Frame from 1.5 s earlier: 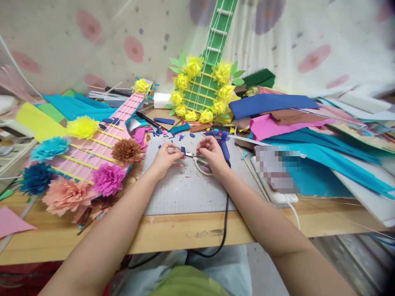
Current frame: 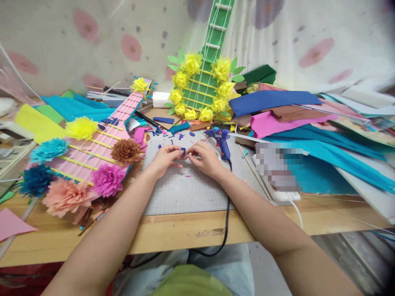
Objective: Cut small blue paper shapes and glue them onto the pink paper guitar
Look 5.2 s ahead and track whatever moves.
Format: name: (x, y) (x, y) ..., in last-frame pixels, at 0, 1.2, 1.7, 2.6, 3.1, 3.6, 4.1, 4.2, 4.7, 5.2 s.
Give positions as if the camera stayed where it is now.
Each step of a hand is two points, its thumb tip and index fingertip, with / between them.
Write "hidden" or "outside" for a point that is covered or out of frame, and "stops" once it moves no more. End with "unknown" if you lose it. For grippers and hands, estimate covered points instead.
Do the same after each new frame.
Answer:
right hand: (188, 155)/(187, 156) (189, 154)/(187, 154) (187, 154)/(185, 154) (187, 154)/(187, 154) (187, 154)/(190, 154) (187, 155)/(194, 146) stops

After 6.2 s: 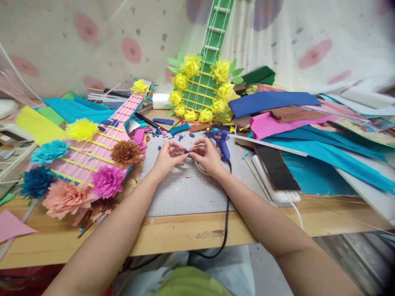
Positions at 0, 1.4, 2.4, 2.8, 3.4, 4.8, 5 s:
left hand: (188, 156)/(178, 147) (185, 153)/(174, 147) (188, 154)/(177, 148) (184, 150)/(175, 143) (185, 147)/(182, 147) (190, 154)/(181, 148) (191, 155)/(182, 148)
right hand: (188, 154)/(196, 146) (190, 150)/(193, 147) (188, 151)/(193, 147) (201, 144)/(198, 140) (189, 149)/(189, 152) (188, 150)/(190, 154) (189, 149)/(192, 154)

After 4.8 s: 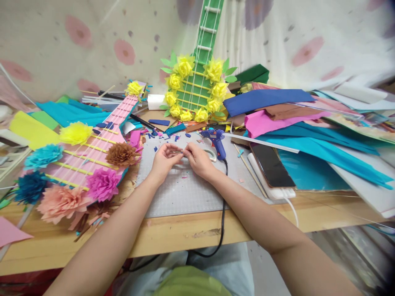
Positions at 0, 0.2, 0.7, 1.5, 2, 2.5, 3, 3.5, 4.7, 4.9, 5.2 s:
small dark blue paper piece: (183, 151) (182, 152) (183, 152) (169, 149) (166, 147) (169, 152) (169, 151) (170, 151) (172, 150) (175, 150) (181, 152)
white-handled scissors: hidden hidden hidden (192, 156) (191, 148) (183, 156) (183, 155) (183, 155) (190, 150) stops
left hand: (185, 155)/(176, 149) (186, 156)/(177, 149) (186, 155)/(177, 148) (169, 148)/(160, 146) (165, 147)/(156, 145) (170, 150)/(161, 147) (169, 150)/(161, 147) (170, 150)/(161, 148) (170, 149)/(163, 145) (174, 150)/(167, 146) (181, 154)/(173, 149)
right hand: (183, 150)/(185, 155) (184, 149)/(187, 155) (184, 149)/(188, 155) (196, 162)/(200, 155) (190, 156)/(194, 148) (180, 167)/(188, 159) (180, 165)/(189, 159) (179, 166)/(188, 159) (195, 155)/(197, 150) (192, 151)/(193, 148) (181, 155)/(182, 152)

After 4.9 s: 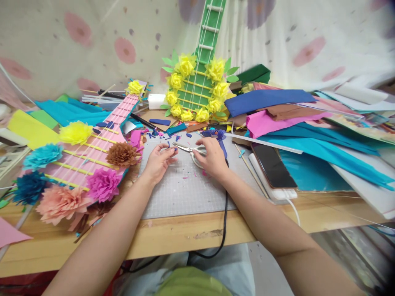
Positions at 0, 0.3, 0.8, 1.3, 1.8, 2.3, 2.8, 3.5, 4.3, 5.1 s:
small dark blue paper piece: (176, 150) (182, 153) (183, 153) (184, 154) (182, 153) (183, 154) (179, 152) (169, 148) (173, 150) (173, 151)
blue hot glue gun: (217, 136) (217, 136) (217, 136) (217, 136) (217, 136) (217, 136) (217, 136) (217, 137) (211, 139) (203, 144)
left hand: (175, 150)/(168, 146) (183, 154)/(174, 149) (185, 154)/(175, 150) (184, 155)/(176, 150) (184, 152)/(176, 151) (183, 154)/(176, 151) (179, 151)/(169, 149) (170, 146)/(159, 146) (173, 149)/(164, 146) (174, 149)/(165, 148)
right hand: (194, 151)/(195, 148) (183, 155)/(184, 152) (184, 154)/(185, 156) (186, 153)/(188, 156) (184, 154)/(186, 157) (184, 154)/(186, 157) (190, 150)/(194, 152) (207, 157)/(217, 163) (206, 146)/(206, 149) (197, 152)/(208, 159)

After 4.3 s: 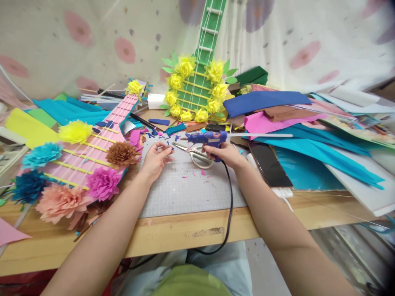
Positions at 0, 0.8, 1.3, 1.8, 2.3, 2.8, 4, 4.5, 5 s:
blue hot glue gun: (210, 139) (203, 144) (202, 145) (202, 145) (202, 146) (202, 145) (203, 145) (203, 145) (220, 134)
right hand: (205, 146)/(205, 149) (196, 152)/(207, 159) (196, 152)/(207, 159) (196, 152)/(207, 159) (196, 153)/(207, 160) (196, 152)/(208, 159) (197, 152)/(208, 159) (197, 152)/(208, 159) (210, 138)/(214, 144)

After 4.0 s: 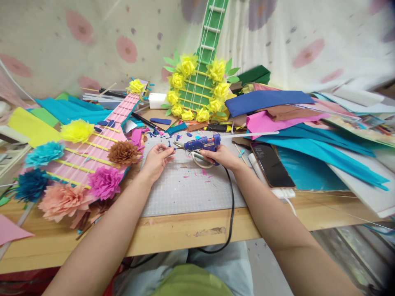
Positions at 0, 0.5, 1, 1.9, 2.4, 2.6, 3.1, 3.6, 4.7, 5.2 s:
small dark blue paper piece: (174, 150) (175, 151) (174, 150) (171, 148) (148, 122) (121, 105) (83, 107) (100, 92) hidden hidden
blue hot glue gun: (204, 145) (204, 145) (221, 133) (225, 136) stops
pink paper guitar with flowers: (89, 155) (89, 155) (89, 155) (89, 155) (89, 155) (89, 155) (97, 156) (136, 162) (154, 165) (156, 164)
left hand: (175, 149)/(166, 148) (176, 150)/(166, 148) (175, 149)/(166, 147) (172, 147)/(161, 146) (146, 121)/(136, 121) (119, 105)/(106, 103) (80, 108)/(62, 103) (97, 94)/(80, 85) (130, 134)/(121, 122) (145, 145)/(145, 134)
right hand: (199, 152)/(210, 159) (198, 152)/(210, 159) (212, 138)/(215, 143) (221, 149)/(231, 147) (165, 151)/(174, 153) (142, 139)/(147, 141) (117, 139)/(119, 139) (144, 142)/(143, 141) (157, 129)/(154, 127) (209, 136)/(207, 143)

